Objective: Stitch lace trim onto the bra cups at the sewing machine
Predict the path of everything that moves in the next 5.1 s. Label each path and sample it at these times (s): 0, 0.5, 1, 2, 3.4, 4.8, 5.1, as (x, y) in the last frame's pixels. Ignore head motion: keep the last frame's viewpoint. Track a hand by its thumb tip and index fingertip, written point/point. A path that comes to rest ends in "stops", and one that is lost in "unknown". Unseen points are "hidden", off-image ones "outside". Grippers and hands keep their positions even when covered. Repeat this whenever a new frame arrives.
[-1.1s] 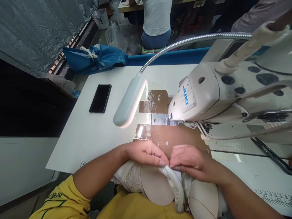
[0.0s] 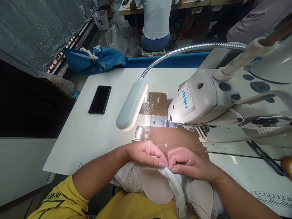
white lace bra with padded cups: (167, 186) (166, 186) (167, 185) (167, 184) (164, 196) (173, 185) (171, 182)
left hand: (163, 166)/(169, 169) (165, 166)/(169, 169) (164, 166)/(168, 169) (165, 165)/(168, 170) (167, 165)/(166, 168) (163, 150)/(168, 153) (165, 152)/(168, 153)
right hand: (173, 171)/(173, 175) (174, 171)/(170, 175) (173, 171)/(172, 176) (174, 171)/(171, 176) (173, 170)/(167, 168) unknown

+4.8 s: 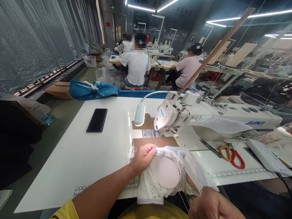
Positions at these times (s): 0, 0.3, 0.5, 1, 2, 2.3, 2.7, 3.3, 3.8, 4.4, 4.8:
white lace bra with padded cups: (168, 173) (166, 171) (165, 171) (164, 170) (162, 170) (165, 172) (189, 179) (186, 174) (185, 173) stops
left hand: (157, 149)/(160, 153) (158, 150)/(160, 152) (159, 150)/(161, 153) (158, 150)/(161, 155) (158, 150)/(160, 154) (161, 157)/(163, 158) (173, 179)/(181, 176) (170, 180)/(181, 173) (169, 180)/(179, 171) stops

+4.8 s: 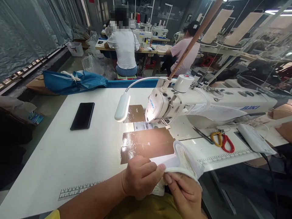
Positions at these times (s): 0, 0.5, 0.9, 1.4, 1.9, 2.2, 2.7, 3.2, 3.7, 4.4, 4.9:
white lace bra with padded cups: (174, 165) (175, 162) (173, 160) (151, 175) (151, 171) (152, 171) (154, 171) (158, 170) (158, 171) (159, 170) (159, 166)
hand sewing needle with thread: hidden hidden hidden hidden hidden (155, 145) (181, 131) (196, 126) (199, 126) hidden hidden
left hand: (157, 174)/(166, 166) (159, 169)/(166, 162) (157, 163)/(162, 163) (152, 157)/(155, 156) (150, 149)/(149, 151) (151, 152)/(151, 154) (149, 148)/(151, 152) (149, 148)/(151, 152) (149, 149)/(151, 153) (152, 162)/(146, 163) (155, 164)/(149, 162)
right hand: (166, 177)/(162, 176) (165, 168)/(164, 177) (164, 163)/(160, 173) (154, 149)/(155, 157) (158, 138)/(157, 144) (157, 137)/(159, 144) (181, 130)/(181, 135) (192, 128)/(194, 130) (194, 129)/(198, 128) (178, 152)/(174, 151) (169, 163)/(162, 163)

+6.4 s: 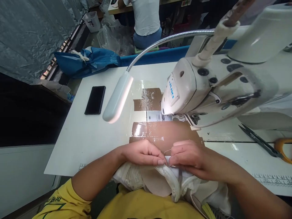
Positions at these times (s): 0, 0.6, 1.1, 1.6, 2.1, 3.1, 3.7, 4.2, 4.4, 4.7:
white lace bra with padded cups: (169, 181) (167, 183) (167, 183) (167, 183) (167, 182) (160, 181) (164, 174) (169, 171) (167, 172) (163, 174)
left hand: (163, 164)/(169, 168) (162, 164)/(166, 167) (162, 164)/(165, 169) (163, 163)/(166, 168) (163, 163)/(164, 168) (163, 150)/(167, 154) (160, 147)/(168, 148) stops
right hand: (176, 164)/(174, 171) (171, 168)/(168, 171) (168, 169)/(171, 173) (171, 170)/(169, 175) (170, 169)/(171, 175) (170, 155)/(167, 155) (185, 201)/(178, 207) outside (175, 199)/(170, 194) (180, 161)/(171, 152)

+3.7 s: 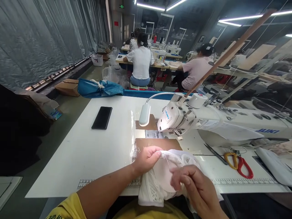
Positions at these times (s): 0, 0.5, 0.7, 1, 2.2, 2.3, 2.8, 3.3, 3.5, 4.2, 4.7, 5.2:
white lace bra with padded cups: (167, 174) (169, 172) (168, 173) (165, 175) (165, 173) (166, 174) (194, 183) (201, 186) (199, 184) (197, 180) (195, 178) (194, 177)
left hand: (162, 152)/(166, 154) (161, 150)/(165, 153) (163, 152)/(165, 153) (163, 151)/(166, 155) (162, 152)/(163, 157) (163, 153)/(164, 158) (179, 182)/(187, 178) (188, 193)/(200, 189) (190, 193)/(197, 188) (184, 187)/(193, 181) (182, 184)/(193, 177) (182, 186)/(192, 179)
right hand: (184, 176)/(180, 184) (182, 190)/(176, 194) (178, 174)/(174, 177) (176, 160)/(169, 156) (174, 160)/(169, 156) (175, 161)/(170, 157) (188, 191)/(180, 185) (197, 195)/(190, 200) (195, 191)/(190, 195) (191, 186)/(185, 187) (189, 184)/(183, 185) (190, 185)/(186, 189)

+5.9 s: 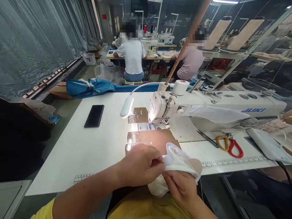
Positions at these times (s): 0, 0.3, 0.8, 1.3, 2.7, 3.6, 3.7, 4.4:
white lace bra with padded cups: (176, 166) (175, 168) (173, 167) (175, 163) (150, 161) (154, 160) (154, 161) (153, 163)
hand sewing needle with thread: hidden hidden hidden hidden (168, 132) (190, 125) (190, 125) hidden
left hand: (160, 167)/(159, 171) (159, 159)/(155, 165) (152, 166)/(156, 159) (159, 168)/(165, 163) (150, 143)/(152, 147) (149, 143)/(151, 149) (149, 143)/(151, 149) (149, 154)/(147, 155)
right hand: (166, 173)/(162, 176) (168, 172)/(163, 174) (167, 171)/(164, 172) (167, 168)/(165, 173) (168, 132)/(167, 136) (186, 128)/(189, 130) (186, 128)/(189, 129) (168, 149)/(165, 151)

